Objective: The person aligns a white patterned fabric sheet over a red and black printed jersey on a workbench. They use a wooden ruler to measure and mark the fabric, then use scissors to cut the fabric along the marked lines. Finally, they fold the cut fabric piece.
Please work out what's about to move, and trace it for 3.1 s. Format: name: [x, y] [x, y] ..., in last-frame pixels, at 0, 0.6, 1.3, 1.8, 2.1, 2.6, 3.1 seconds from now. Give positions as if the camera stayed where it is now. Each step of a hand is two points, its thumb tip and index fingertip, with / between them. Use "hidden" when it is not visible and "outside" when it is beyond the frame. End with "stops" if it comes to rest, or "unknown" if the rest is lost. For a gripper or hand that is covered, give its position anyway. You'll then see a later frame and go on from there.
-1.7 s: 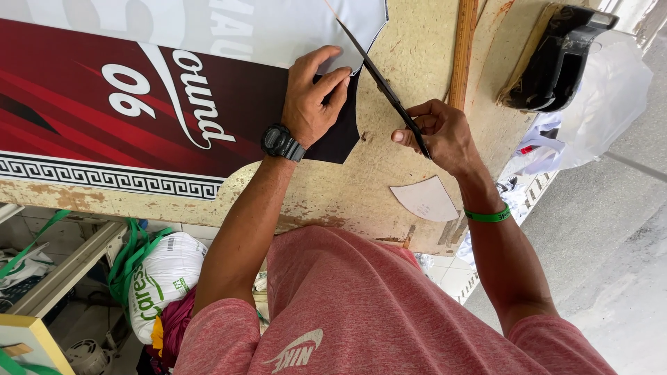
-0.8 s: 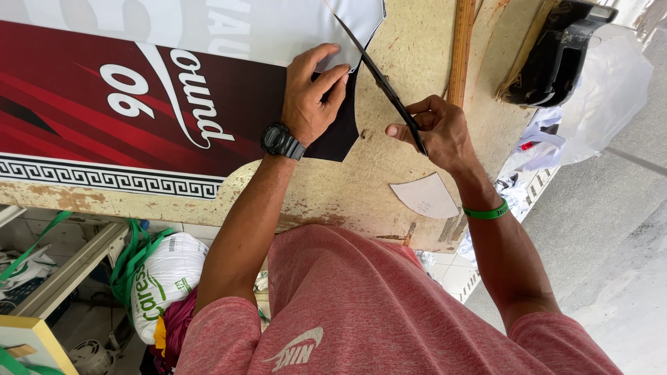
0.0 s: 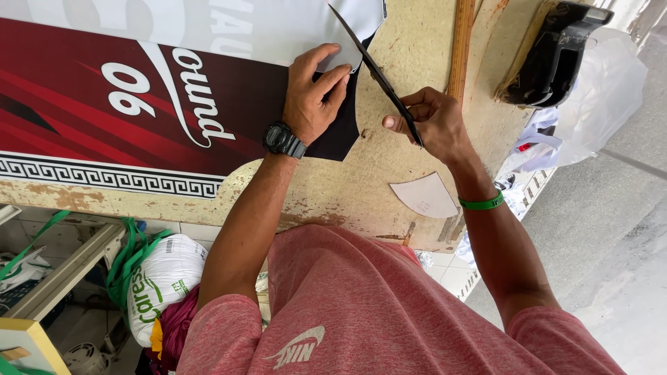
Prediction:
black-handled scissors: [384, 83] [386, 86] [398, 104] [395, 101] [374, 65] [373, 64] [369, 61]
left hand: [346, 72]/[348, 67] [385, 56]/[373, 20] [438, 24]/outside [434, 20]/outside [357, 47]/[347, 43] [343, 63]/[339, 54] [339, 64]/[343, 49]
right hand: [385, 122]/[401, 112] [381, 122]/[402, 113] [385, 118]/[402, 109] [371, 104]/[397, 105] [382, 104]/[397, 98] [376, 104]/[394, 92] [369, 101]/[389, 87]

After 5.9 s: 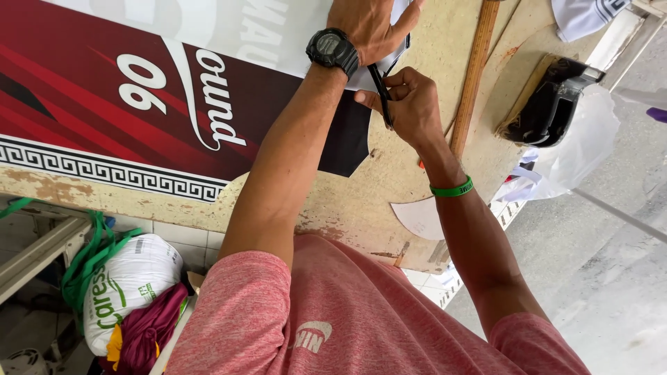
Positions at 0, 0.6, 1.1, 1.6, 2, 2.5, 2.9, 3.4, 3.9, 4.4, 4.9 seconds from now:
black-handled scissors: [376, 79] [376, 66] [437, 107] [432, 199] [436, 196] [472, 153] [467, 144] [462, 178] stops
white-backed jersey panel with large number: hidden hidden [202, 11] [192, 8] outside outside outside outside outside outside outside
small white and black fabric offcut: hidden hidden [396, 32] [415, 48] [481, 58] stops
right hand: [361, 96]/[391, 94] [357, 84]/[386, 82] [405, 149]/[434, 138] [410, 236]/[437, 221] [416, 235]/[439, 218] [436, 181]/[467, 174] [438, 187]/[457, 170] [355, 125]/[362, 129] [355, 88]/[352, 105] [350, 53]/[350, 65] [187, 16]/[221, 12]

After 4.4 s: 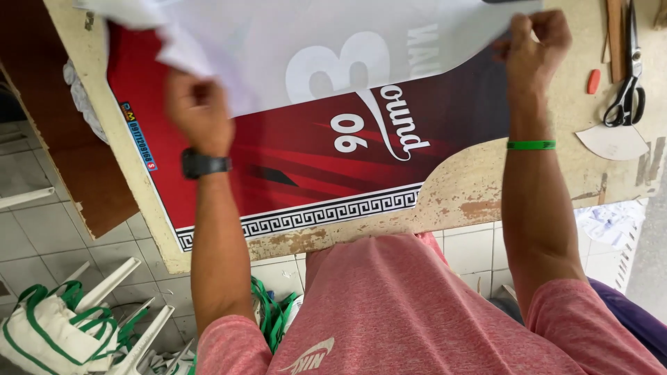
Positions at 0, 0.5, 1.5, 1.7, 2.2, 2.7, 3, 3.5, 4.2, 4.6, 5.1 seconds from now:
white-backed jersey panel with large number: [323, 50] [317, 45] [317, 38] [311, 36] [261, 38] outside hidden hidden hidden hidden hidden
red and black Compound 06 jersey panel: [318, 151] [318, 151] [304, 116] [311, 96] [311, 96] [311, 96] [311, 96] [306, 128] [324, 207] [297, 233] [288, 222]
left hand: [209, 85]/[208, 87] [233, 57]/[219, 54] [107, 23]/outside [201, 28]/[191, 27] [272, 59]/[230, 51] outside outside [249, 215]/[244, 210] [203, 266]/[198, 266] [187, 257]/[181, 256] [189, 247]/[189, 246]
right hand: [510, 19]/[516, 27] [374, 64]/[393, 50] [384, 64]/[398, 61] [380, 59]/[389, 57] [338, 98]/[347, 83] [434, 113]/[453, 90] [433, 115]/[453, 92] [428, 195]/[428, 185] [416, 207]/[414, 207] [414, 205]/[413, 206] [417, 201]/[416, 202]

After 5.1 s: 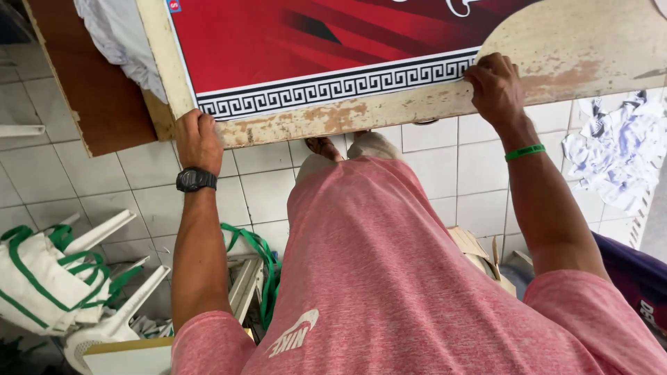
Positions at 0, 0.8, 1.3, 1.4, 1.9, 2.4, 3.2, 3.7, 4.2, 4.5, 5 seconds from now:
red and black Compound 06 jersey panel: [339, 42] [353, 37] outside outside outside outside outside outside outside outside outside
left hand: [208, 121]/[209, 118] [179, 173]/[181, 167] outside outside outside outside outside outside outside outside outside
right hand: [468, 70]/[467, 71] [507, 105]/[508, 103] outside outside outside outside outside outside outside outside outside

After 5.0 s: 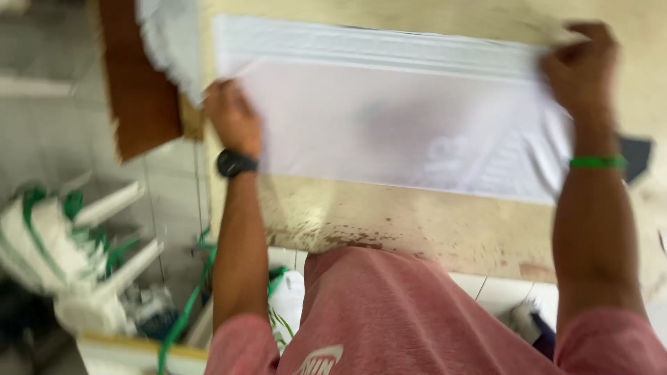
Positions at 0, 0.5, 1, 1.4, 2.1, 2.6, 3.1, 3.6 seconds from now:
red and black Compound 06 jersey panel: [396, 112] [423, 127] [418, 141] [449, 132] [436, 117] [430, 116] [422, 113] [421, 115]
left hand: [239, 97]/[238, 86] [288, 109]/[276, 95] [520, 74]/[521, 69] [515, 56]/[526, 47] [527, 58]/[543, 49] [527, 66]/[538, 63] [433, 74]/[404, 57] [477, 74]/[468, 55]
right hand: [551, 59]/[565, 32] [597, 187]/[618, 182] [591, 246]/[600, 241] [619, 199]/[627, 190] [551, 66]/[552, 67] [570, 59]/[558, 55] [569, 69]/[553, 58] [600, 73]/[590, 60]

